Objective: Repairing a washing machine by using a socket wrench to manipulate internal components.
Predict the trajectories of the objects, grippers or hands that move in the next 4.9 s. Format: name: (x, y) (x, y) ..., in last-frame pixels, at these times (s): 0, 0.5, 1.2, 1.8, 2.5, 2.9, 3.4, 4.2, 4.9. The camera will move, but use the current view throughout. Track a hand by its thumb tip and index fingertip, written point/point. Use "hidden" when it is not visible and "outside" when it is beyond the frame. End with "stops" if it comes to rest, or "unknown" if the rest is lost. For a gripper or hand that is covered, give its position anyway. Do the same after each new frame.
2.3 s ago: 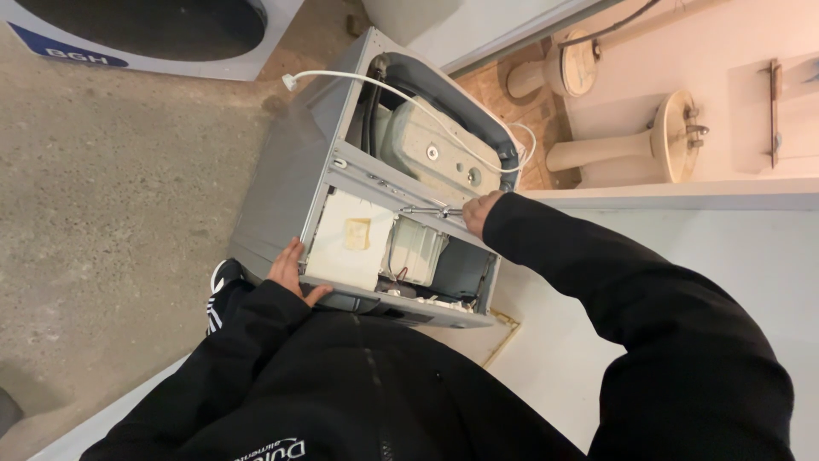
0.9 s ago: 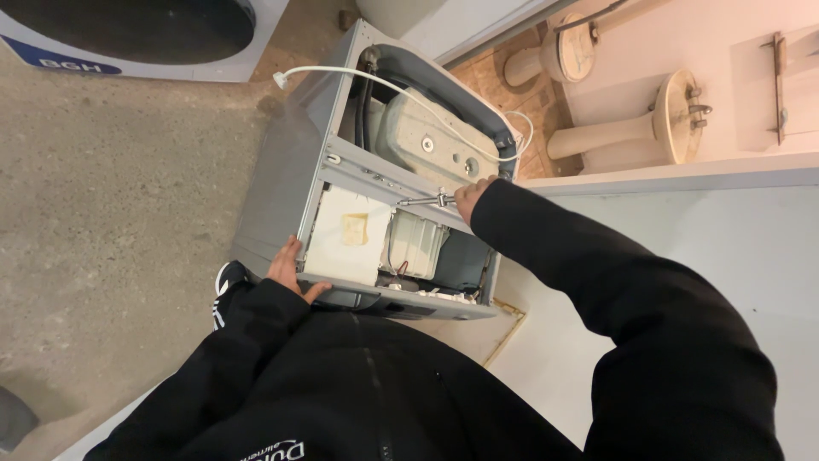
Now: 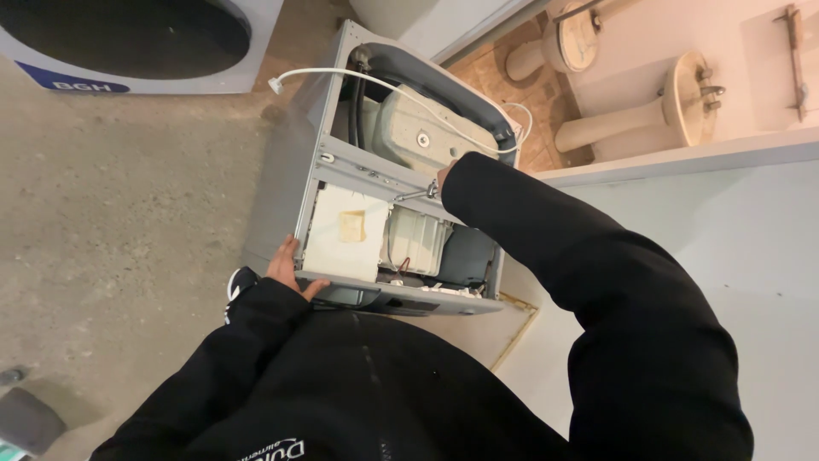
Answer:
chrome socket wrench: (424, 193) (460, 201) (443, 313) (353, 399) (272, 394) (309, 369) (321, 405) (299, 416) (295, 389)
left hand: (326, 284)/(294, 240) (304, 278)/(275, 231) (342, 148)/(348, 143) (367, 129)/(374, 133) (384, 126)/(384, 125) (352, 273)/(361, 279) (334, 309)/(337, 315) (307, 341)/(309, 345) (299, 325)/(302, 327)
right hand: (460, 195)/(467, 195) (506, 230)/(503, 237) (421, 349)/(409, 347) (305, 414)/(299, 408) (230, 436)/(218, 422) (288, 430)/(288, 431) outside outside (288, 440)/(289, 431)

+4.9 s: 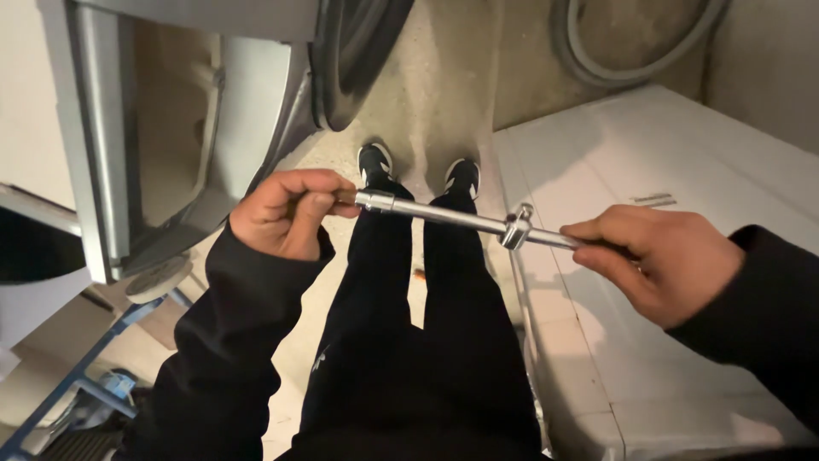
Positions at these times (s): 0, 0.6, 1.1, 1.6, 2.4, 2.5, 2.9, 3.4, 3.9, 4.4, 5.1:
chrome socket wrench: (473, 222) (439, 232) (410, 191) (374, 161) (361, 131) (359, 131) (381, 123) (375, 119) (387, 108) (404, 99) (395, 87)
left hand: (324, 191)/(331, 181) (290, 183)/(294, 169) (244, 109)/(254, 83) (199, 53)/(218, 49) (241, 71)/(215, 31) (247, 75)/(218, 32) (271, 117)/(241, 90) (347, 90)/(347, 62) (344, 76)/(364, 91) (142, 13)/outside outside
right hand: (577, 262)/(569, 236) (531, 279)/(527, 262) (510, 266)/(508, 252) (463, 242)/(467, 231) (457, 200)/(445, 223) (457, 199)/(442, 220) (460, 209)/(455, 175) (481, 181)/(481, 213) (481, 178)/(478, 186) (481, 172)/(490, 159) (485, 139)/(484, 156)

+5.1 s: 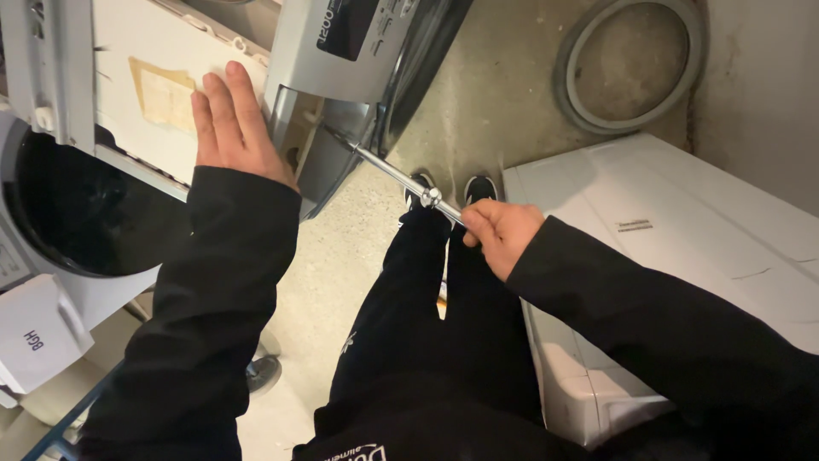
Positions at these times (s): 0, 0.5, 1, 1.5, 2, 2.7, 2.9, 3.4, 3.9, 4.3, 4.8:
chrome socket wrench: (413, 187) (415, 185) (413, 183) (414, 184) (407, 186) (397, 178) (416, 189) (488, 259) (542, 243) (526, 245) (504, 255)
left hand: (264, 141)/(231, 79) (265, 137)/(238, 73) (263, 134)/(239, 70) (258, 134)/(236, 73) (251, 132)/(232, 81) (253, 138)/(222, 76) (276, 178)/(218, 114) (137, 134)/(129, 137) (78, 68)/(79, 30) (87, 106)/(83, 108) (366, 236)/(373, 222)
right hand: (464, 219)/(466, 227) (462, 222)/(468, 220) (459, 222)/(469, 216) (454, 226)/(465, 213) (447, 222)/(456, 212) (440, 212)/(447, 209) (460, 231)/(471, 222) (537, 306)/(542, 300) (578, 308)/(579, 296) (573, 306)/(574, 296) (580, 289)/(583, 273)

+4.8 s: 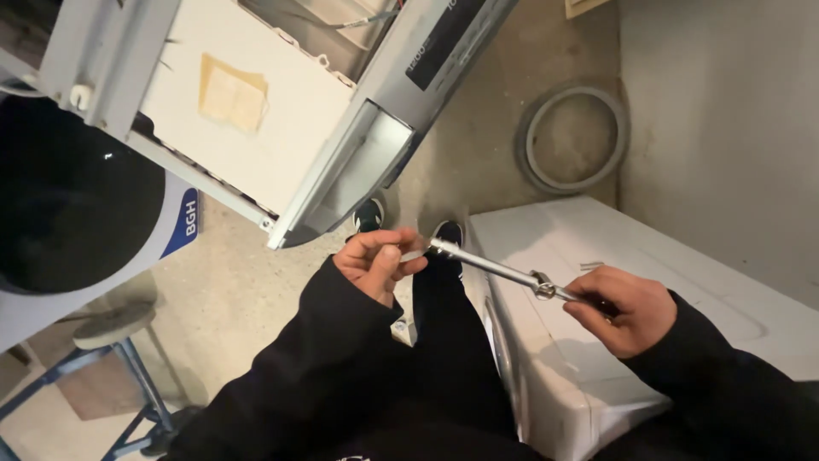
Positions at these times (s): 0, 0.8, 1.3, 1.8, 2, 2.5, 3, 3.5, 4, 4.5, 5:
chrome socket wrench: (512, 274) (511, 263) (474, 218) (471, 212) (470, 213) (470, 207) (459, 215) stops
left hand: (390, 249)/(397, 237) (410, 218)/(417, 208) (398, 149)/(400, 152) (397, 165)/(389, 140) (398, 163)/(391, 140) (397, 154)/(389, 134) (410, 158)/(401, 134) (422, 170)/(401, 129) (422, 167)/(400, 137) (426, 182)/(385, 141) (446, 206)/(439, 192)
right hand: (571, 309)/(573, 295) (566, 306)/(569, 286) (521, 275)/(521, 257) (517, 263)/(513, 245) (516, 266)/(512, 247) (514, 260)/(508, 245) (497, 269)/(492, 247) (506, 257)/(488, 257) (497, 262)/(488, 260) (491, 271)/(493, 255) (507, 250)/(487, 255)

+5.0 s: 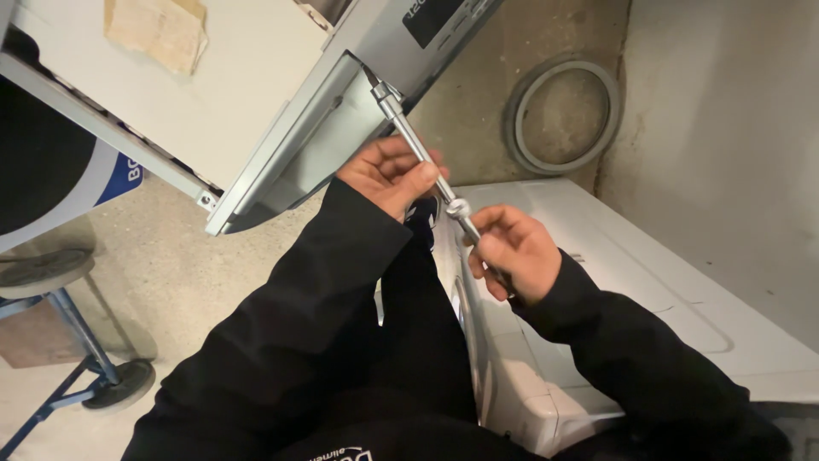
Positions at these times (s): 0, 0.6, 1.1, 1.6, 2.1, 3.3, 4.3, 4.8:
chrome socket wrench: (439, 182) (449, 169) (448, 164) (444, 164) (438, 162) (493, 215) (524, 182) (517, 201)
left hand: (429, 168)/(423, 150) (437, 176)/(436, 135) (452, 175)/(453, 129) (448, 167)/(444, 119) (438, 157)/(423, 125) outside outside outside
right hand: (491, 227)/(468, 229) (505, 225)/(485, 229) (506, 233)/(493, 231) (493, 238)/(496, 232) (483, 237)/(490, 225) (522, 280)/(521, 277) (545, 257)/(539, 252) (537, 272)/(533, 265)

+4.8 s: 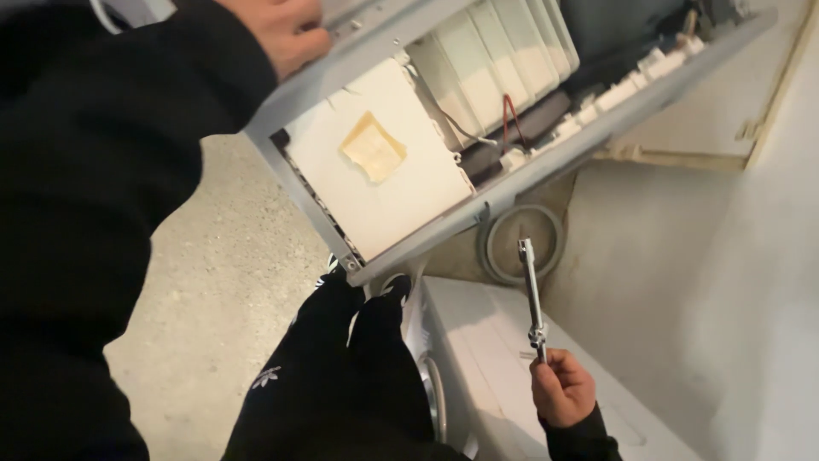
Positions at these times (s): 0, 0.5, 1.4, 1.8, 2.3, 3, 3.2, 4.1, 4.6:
chrome socket wrench: (534, 307) (526, 315) (442, 342) (442, 349) (435, 353) (440, 368) (438, 368) (437, 357) (428, 354)
right hand: (544, 368)/(540, 361) (535, 377)/(532, 371) (482, 383)/(487, 378) (475, 391)/(486, 383) (464, 399)/(470, 391) (421, 348)/(409, 277) (419, 345)/(401, 276) (424, 331)/(396, 271) (420, 327)/(392, 269)

